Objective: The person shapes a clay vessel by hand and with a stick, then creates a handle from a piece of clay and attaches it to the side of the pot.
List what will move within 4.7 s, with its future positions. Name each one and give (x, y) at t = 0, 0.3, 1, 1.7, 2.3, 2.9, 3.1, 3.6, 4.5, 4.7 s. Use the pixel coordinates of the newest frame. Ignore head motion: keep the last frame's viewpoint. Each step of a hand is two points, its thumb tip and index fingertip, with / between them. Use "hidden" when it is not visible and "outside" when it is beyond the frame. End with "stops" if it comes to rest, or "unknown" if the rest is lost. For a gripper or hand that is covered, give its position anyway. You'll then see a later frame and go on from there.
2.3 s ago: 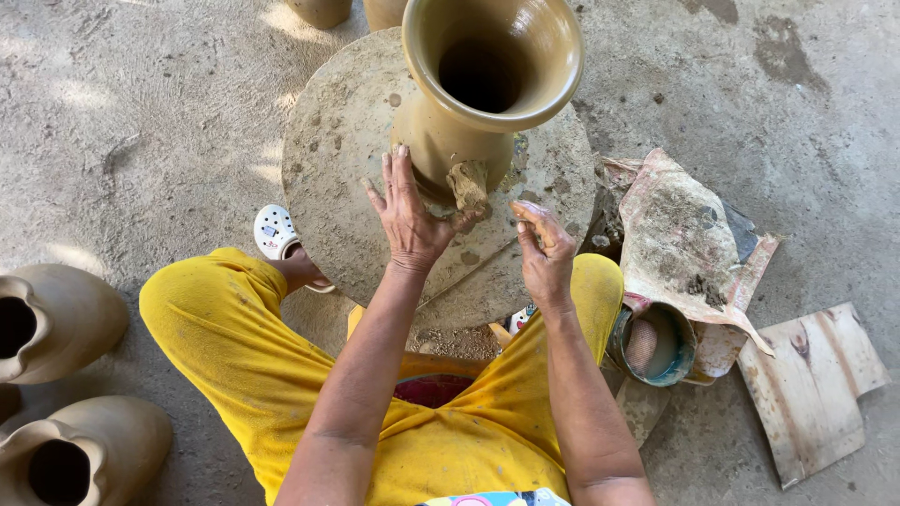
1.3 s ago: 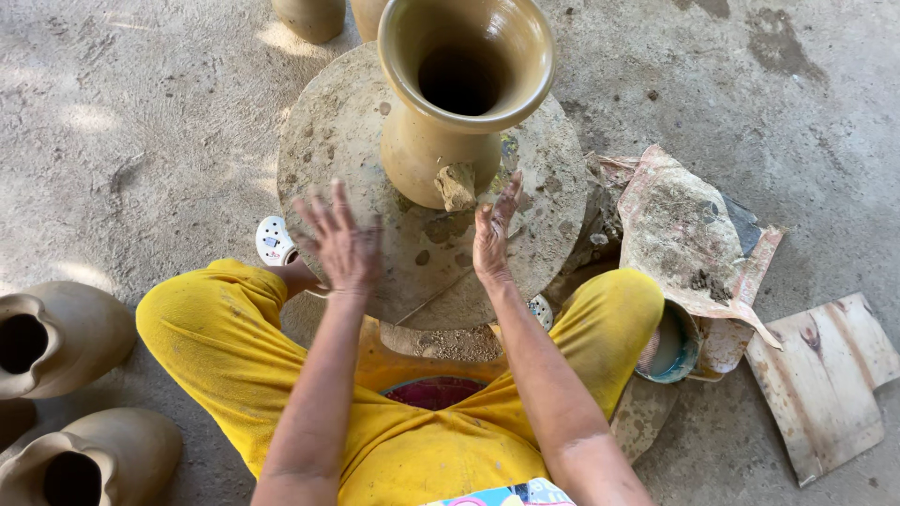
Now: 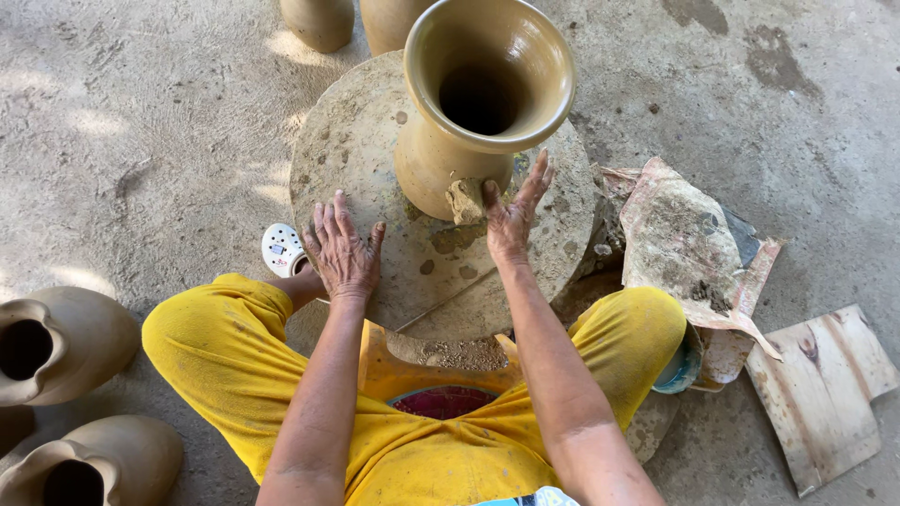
small clay handle piece: (465, 200) (472, 198) (506, 189) (530, 161) (514, 158) (527, 155) (526, 156) (520, 159) stops
left hand: (382, 222)/(334, 192) (385, 230)/(337, 203) (464, 285)/(426, 257) (367, 224)/(321, 210) (376, 233)/(330, 216) stops
right hand: (487, 190)/(552, 152) (493, 203)/(493, 182) (490, 214)/(507, 192) (517, 199)/(517, 200) (504, 192)/(514, 154) (518, 206)/(518, 159) (537, 214)/(518, 174) (632, 210)/(635, 210) (538, 141)/(542, 142) (538, 140)/(549, 136)

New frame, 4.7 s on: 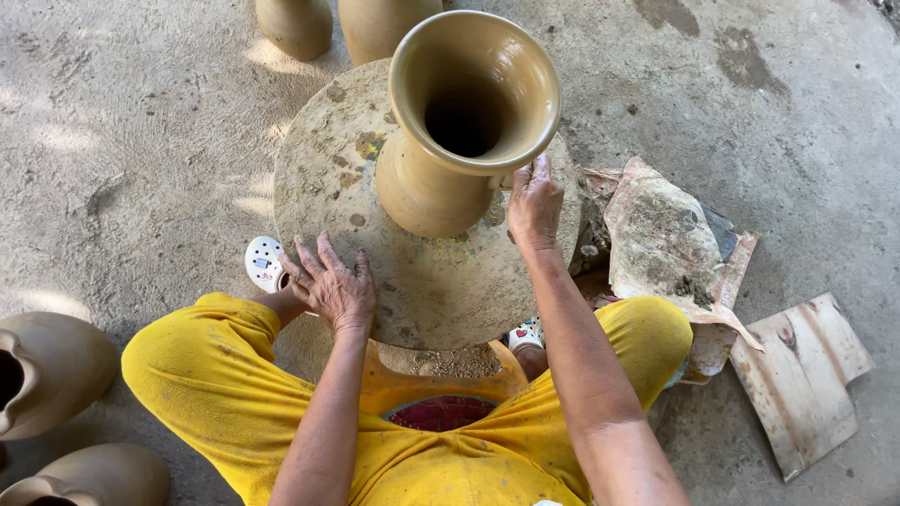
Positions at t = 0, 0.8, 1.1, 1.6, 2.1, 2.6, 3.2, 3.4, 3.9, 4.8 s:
left hand: (362, 254)/(318, 234) (364, 254)/(322, 236) (365, 254)/(323, 236) (364, 253)/(323, 233) (362, 250)/(323, 229) (353, 239)/(320, 221) stops
right hand: (522, 157)/(533, 151) (513, 198)/(526, 160) (514, 194)/(527, 181) (584, 170)/(581, 178) (625, 179)/(637, 180) (520, 188)/(521, 175) (530, 190)/(532, 180) (536, 187)/(547, 174) (499, 205)/(517, 175) (523, 172)/(518, 181)

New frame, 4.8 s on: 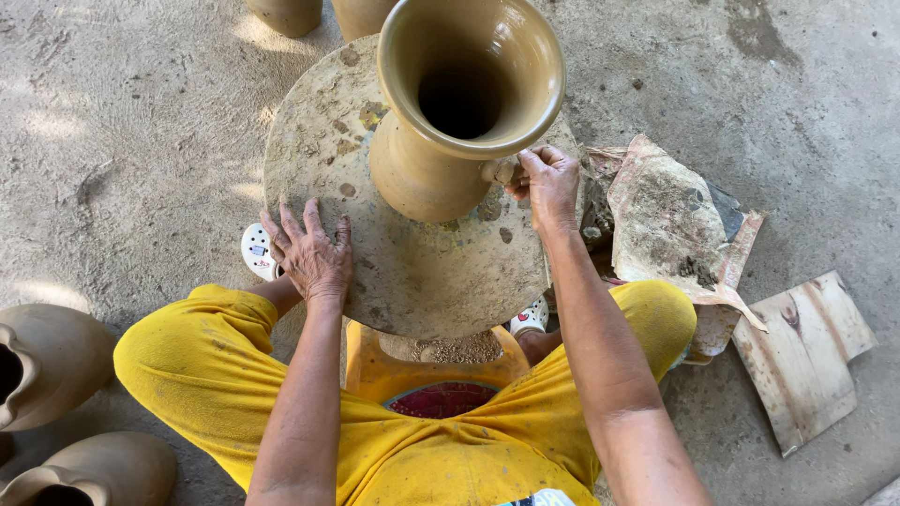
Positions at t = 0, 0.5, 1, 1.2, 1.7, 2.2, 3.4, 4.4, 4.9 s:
small clay handle piece: (503, 171) (504, 167) (503, 163) (504, 164) (505, 164) (505, 164) (500, 172) (465, 190) (452, 198)
left hand: (346, 221)/(312, 199) (347, 223)/(313, 201) (351, 225)/(313, 208) (354, 227)/(315, 208) (355, 224)/(317, 205) (350, 221)/(312, 200) (356, 227)/(315, 204) (278, 223)/(271, 220) (269, 210)/(269, 219)
right hand: (521, 148)/(516, 158) (526, 166)/(523, 151) (513, 175)/(499, 172) (514, 176)/(500, 181) (600, 156)/(591, 152) (653, 151)/(646, 164) (524, 126)/(507, 140) (492, 191)/(524, 141) (468, 199)/(521, 139)

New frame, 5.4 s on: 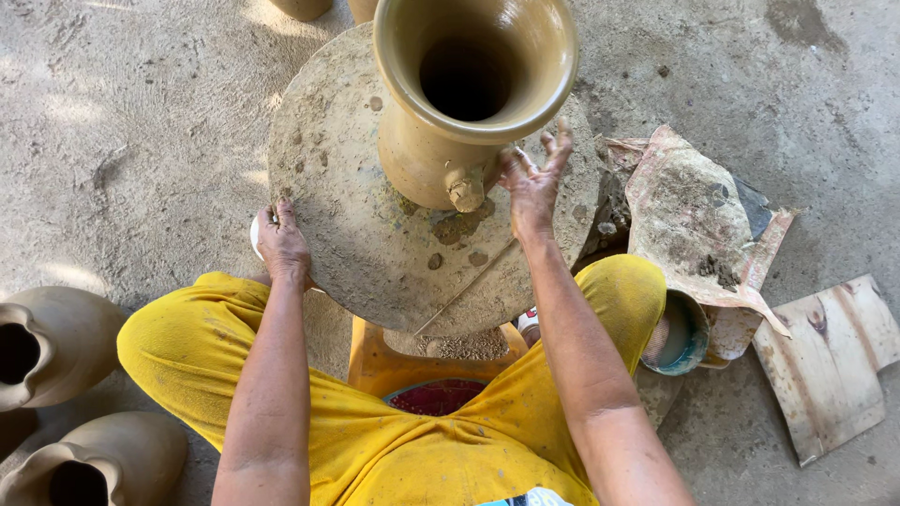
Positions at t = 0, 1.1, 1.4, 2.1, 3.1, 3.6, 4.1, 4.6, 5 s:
small clay handle piece: (465, 190) (464, 195) (464, 194) (463, 185) (472, 184) (480, 180) (491, 178) (497, 173) (495, 167)
left hand: (283, 201)/(283, 212) (283, 208)/(272, 215) (285, 207)/(274, 215) (283, 208)/(279, 216) (292, 223)/(288, 231) (304, 245)/(297, 250) (326, 275)/(321, 278) (329, 290)/(318, 302) (274, 189)/(249, 191)
right hand: (501, 160)/(566, 119) (477, 187)/(561, 106) (479, 166)/(576, 98) (493, 190)/(539, 142) (494, 196)/(533, 154) (501, 181)/(535, 154) (508, 190)/(528, 161) (503, 198)/(535, 167) (484, 202)/(499, 169)

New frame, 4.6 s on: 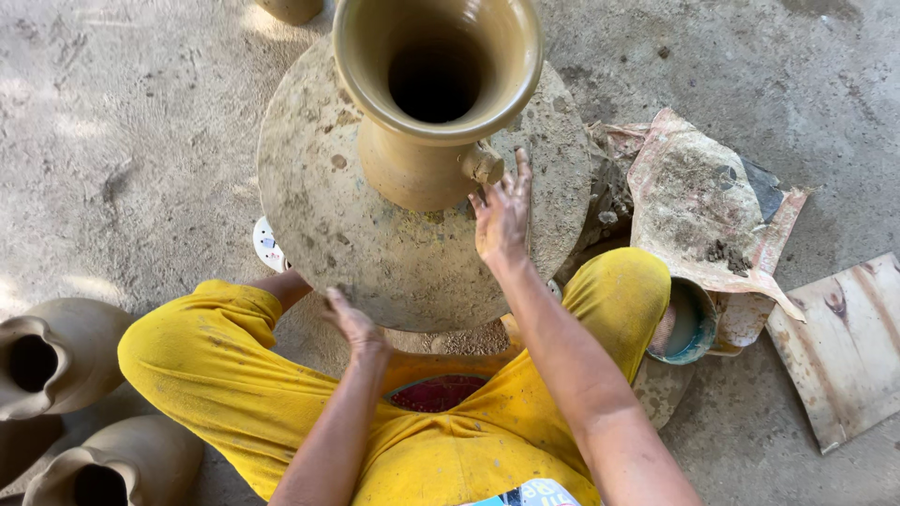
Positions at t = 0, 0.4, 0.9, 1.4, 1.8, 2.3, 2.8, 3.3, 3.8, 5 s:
small clay handle piece: (482, 166) (480, 160) (488, 150) (494, 144) (494, 138) (494, 138) (495, 141) (497, 144) (495, 149) (484, 153)
left hand: (324, 291)/(316, 303) (264, 193)/(242, 197) (289, 214)/(254, 217) (301, 235)/(265, 240) (309, 239)/(268, 248) (312, 241)/(270, 249) (311, 238)/(268, 246) (306, 236)/(265, 239) (308, 235)/(263, 236) (306, 229)/(260, 227)
right hand: (489, 191)/(521, 158) (470, 196)/(483, 162) (477, 179)/(477, 160) (482, 181)/(503, 142) (467, 181)/(503, 147) (459, 179)/(508, 152) (490, 160)/(504, 136) (486, 160)/(506, 130) (493, 165)/(505, 133) (492, 190)/(490, 161)

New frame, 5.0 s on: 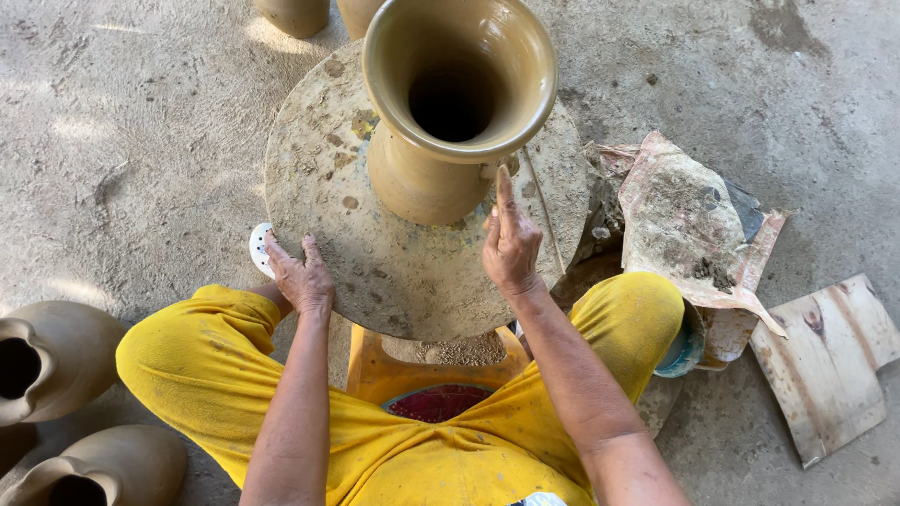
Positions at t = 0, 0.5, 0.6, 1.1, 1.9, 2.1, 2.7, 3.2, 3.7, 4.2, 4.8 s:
round pottery wheel: (427, 184) (427, 184) (427, 184) (427, 184) (427, 184) (427, 184) (427, 184) (447, 218) (433, 203) (426, 199) (426, 208)
wet clay vase with flared rim: (449, 105) (449, 105) (449, 105) (449, 105) (449, 105) (449, 105) (449, 105) (466, 123) (462, 104) (452, 95) (452, 104)
small clay handle piece: (496, 169) (495, 169) (494, 167) (493, 166) (506, 154) (504, 155) (509, 165) (503, 182) (503, 182) (466, 187) (455, 198)
left hand: (309, 236)/(262, 234) (308, 236)/(262, 233) (309, 236)/(263, 233) (308, 238)/(263, 236) (314, 230)/(271, 227) (312, 230)/(266, 229) (317, 230)/(272, 226) (315, 216)/(270, 209) (299, 226)/(257, 222) (306, 240)/(279, 239) (294, 237)/(288, 246)
right hand: (497, 203)/(498, 175) (492, 198)/(505, 164) (495, 193)/(515, 159) (495, 186)/(510, 152) (483, 180)/(498, 144) (498, 161)/(506, 130) (484, 211)/(507, 154) (497, 245)/(481, 219) (482, 237)/(480, 233) (509, 210)/(485, 178) (498, 209)/(471, 178)

